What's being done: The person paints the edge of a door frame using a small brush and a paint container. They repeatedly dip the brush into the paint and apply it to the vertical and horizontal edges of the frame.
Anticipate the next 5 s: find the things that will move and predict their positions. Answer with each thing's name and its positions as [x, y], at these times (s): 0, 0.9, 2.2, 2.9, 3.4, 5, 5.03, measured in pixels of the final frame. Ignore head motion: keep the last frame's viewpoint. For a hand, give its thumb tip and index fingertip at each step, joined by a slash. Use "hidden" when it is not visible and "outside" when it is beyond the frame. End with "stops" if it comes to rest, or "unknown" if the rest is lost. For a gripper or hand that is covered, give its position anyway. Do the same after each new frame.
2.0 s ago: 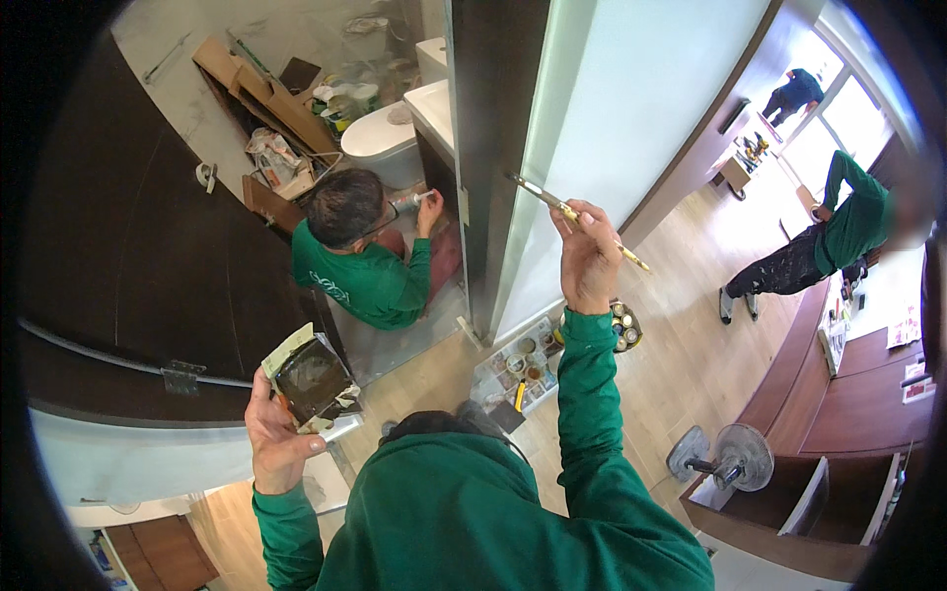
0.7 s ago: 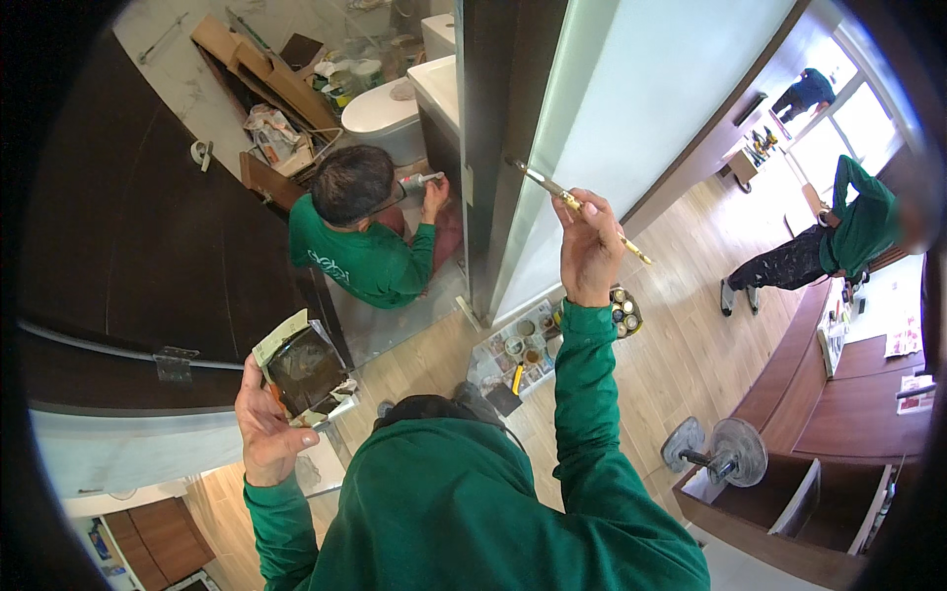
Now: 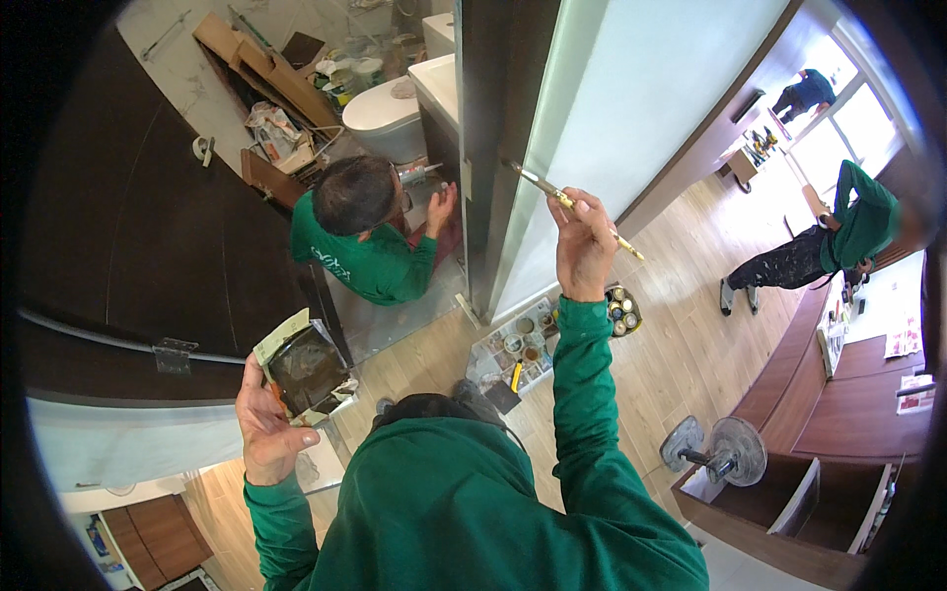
small wooden-handled paintbrush: [573, 207] [575, 208] [535, 216] [590, 291] [562, 295] [656, 466] [665, 450]
taped square container of dark paint: [305, 369] [310, 365] [299, 370] [301, 361] [302, 353] [498, 448] [503, 439]
left hand: [320, 433]/[278, 332] [323, 432]/[286, 330] [308, 430]/[276, 338] [314, 428]/[280, 324] [316, 426]/[282, 317] [495, 504]/[461, 424] [506, 494]/[469, 416]
right hand: [586, 205]/[573, 194] [586, 205]/[572, 192] [524, 215]/[518, 165] [609, 289]/[589, 274] [575, 296]/[563, 283] [653, 475]/[639, 457] [668, 456]/[653, 440]

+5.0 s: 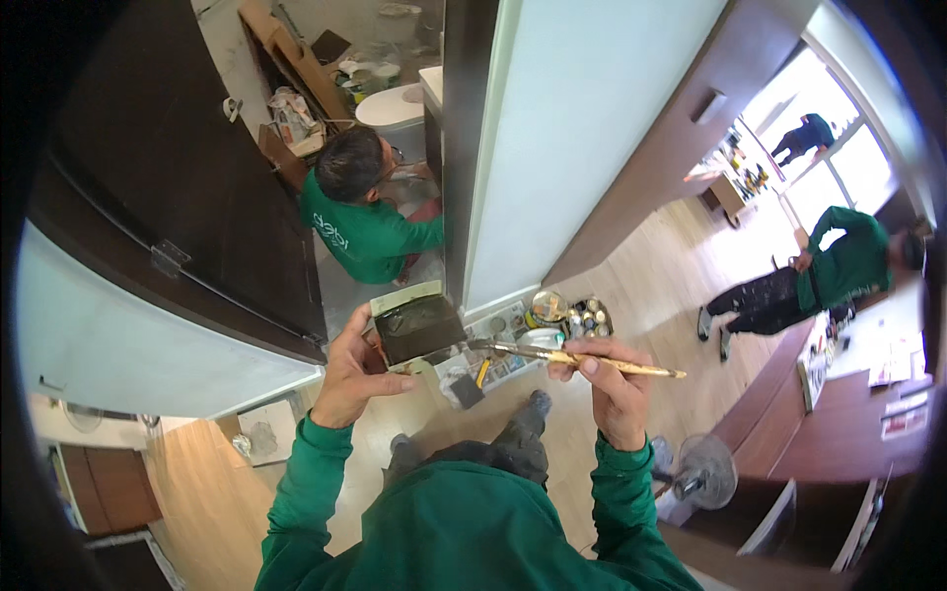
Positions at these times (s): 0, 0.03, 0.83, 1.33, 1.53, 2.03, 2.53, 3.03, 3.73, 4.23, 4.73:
small wooden-handled paintbrush: [577, 359] [590, 350] [598, 221] [534, 153] [526, 149] [525, 147] [524, 143] [525, 141] [528, 140] [524, 149] [523, 151]
taped square container of dark paint: [417, 328] [425, 322] [475, 337] [445, 327] [452, 335] [455, 341] [449, 341] stops
left hand: [405, 388]/[388, 301] [419, 381]/[397, 296] [516, 373]/[442, 335] [481, 356]/[407, 326] [484, 360]/[416, 335] [485, 368]/[425, 342] [478, 368]/[420, 342] [474, 365]/[419, 336] stops
right hand: [573, 368]/[558, 349] [592, 355]/[576, 338] [618, 206]/[599, 208] [535, 154]/[525, 148] [535, 151]/[520, 143] [537, 152]/[520, 142] [537, 148]/[519, 134] [537, 148]/[519, 130] [540, 145]/[521, 127] [536, 153]/[516, 136] [535, 158]/[518, 141]

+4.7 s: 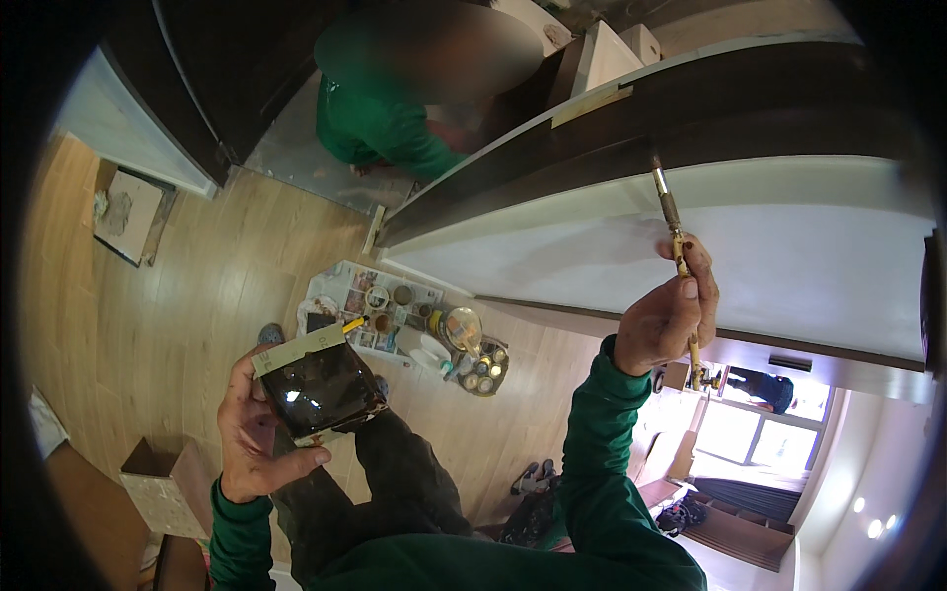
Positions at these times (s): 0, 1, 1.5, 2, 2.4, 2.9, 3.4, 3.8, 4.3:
small wooden-handled paintbrush: [681, 260] [689, 265] [682, 268] [728, 264] [734, 267] [730, 268] [667, 280] [571, 363] [506, 397]
taped square container of dark paint: [320, 387] [320, 383] [320, 381] [322, 380] [323, 379] [322, 377] [322, 379] [367, 336] [401, 335]
right hand: [684, 288]/[691, 242] [690, 294]/[702, 247] [690, 298]/[698, 249] [729, 302]/[743, 253] [734, 304]/[749, 253] [729, 302]/[744, 251] [679, 324]/[680, 278] [620, 397]/[598, 354] [496, 410]/[489, 371]

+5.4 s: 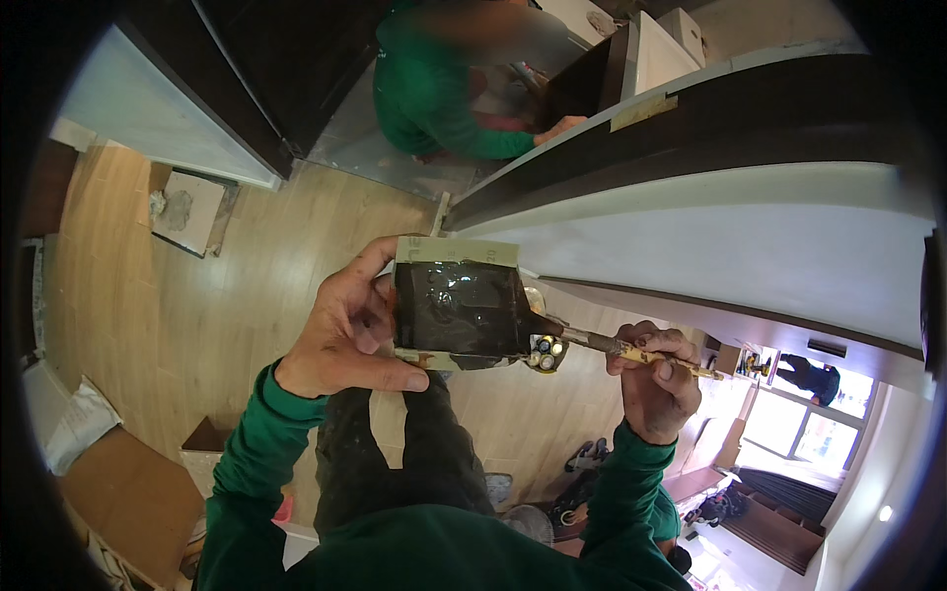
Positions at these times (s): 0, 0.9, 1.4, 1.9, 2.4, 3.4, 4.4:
small wooden-handled paintbrush: [624, 349] [721, 326] [710, 261] [708, 248] stops
taped square container of dark paint: [460, 303] [376, 287] [364, 360] [384, 363] [388, 360] stops
left hand: [426, 383]/[430, 238] [374, 389]/[335, 234] [371, 430]/[333, 328] [392, 432]/[350, 325] [394, 429]/[354, 319] stops
right hand: [663, 377]/[639, 339] [741, 379]/[738, 342] [720, 277]/[714, 242] [718, 263]/[712, 229] stops

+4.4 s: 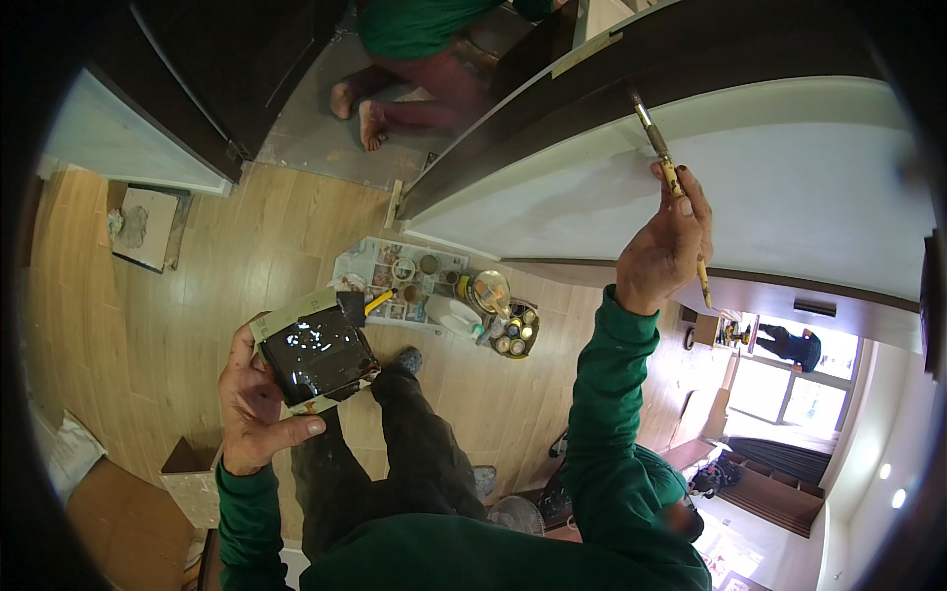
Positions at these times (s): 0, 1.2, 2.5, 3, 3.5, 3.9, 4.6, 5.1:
small wooden-handled paintbrush: [676, 192] [693, 194] [696, 198] [645, 228] [644, 390] [620, 453] [556, 506] [673, 455]
taped square container of dark paint: [315, 352] [318, 345] [320, 342] [325, 337] [432, 321] [403, 352] [264, 323] [352, 470]
left hand: [323, 429]/[278, 309] [324, 422]/[281, 302] [325, 418]/[283, 297] [332, 416]/[286, 293] [421, 413]/[377, 234] [398, 460]/[359, 241] [262, 455]/[211, 205] [315, 587]/[256, 282]
right hand: [689, 207]/[680, 168] [701, 214]/[697, 171] [703, 221]/[702, 177] [661, 267]/[658, 221] [653, 411]/[641, 356] [574, 451]/[582, 412] [472, 515]/[468, 446] [718, 476]/[680, 428]

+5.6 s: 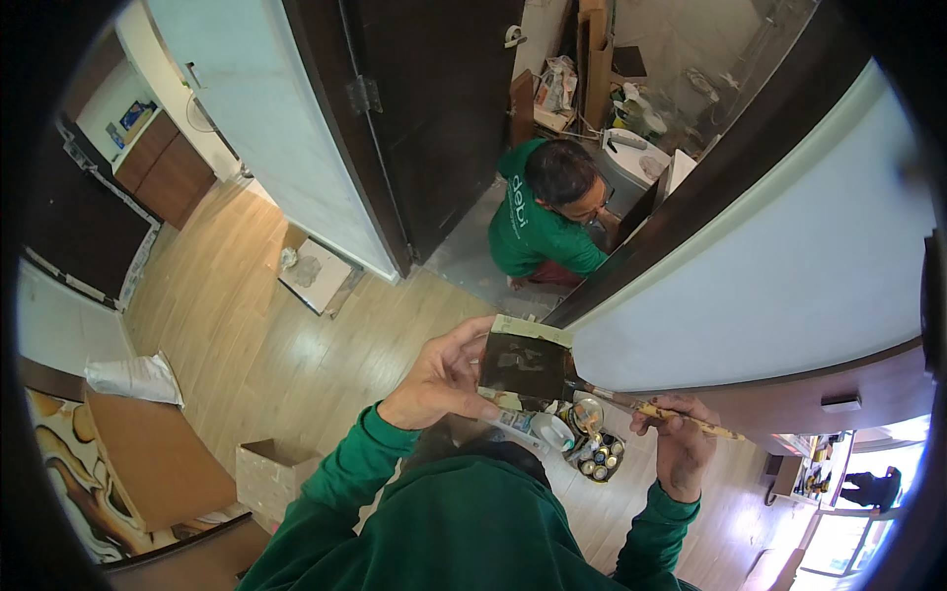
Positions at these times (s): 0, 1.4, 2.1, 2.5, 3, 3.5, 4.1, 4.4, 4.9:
small wooden-handled paintbrush: [654, 412] [683, 404] [673, 322] [669, 318] [666, 316] stops
taped square container of dark paint: [525, 363] [499, 355] [441, 369] [445, 355] [465, 354] stops
left hand: [491, 417]/[509, 317] [465, 411]/[482, 315] [421, 405]/[422, 336] [424, 391]/[425, 317] [445, 389]/[445, 315] [444, 395]/[444, 319] stops
right hand: [675, 423]/[658, 400] [706, 425]/[692, 398] [673, 327]/[672, 306] [672, 325]/[672, 303] [664, 320]/[667, 302] [664, 318]/[667, 300] [664, 318]/[666, 300] stops

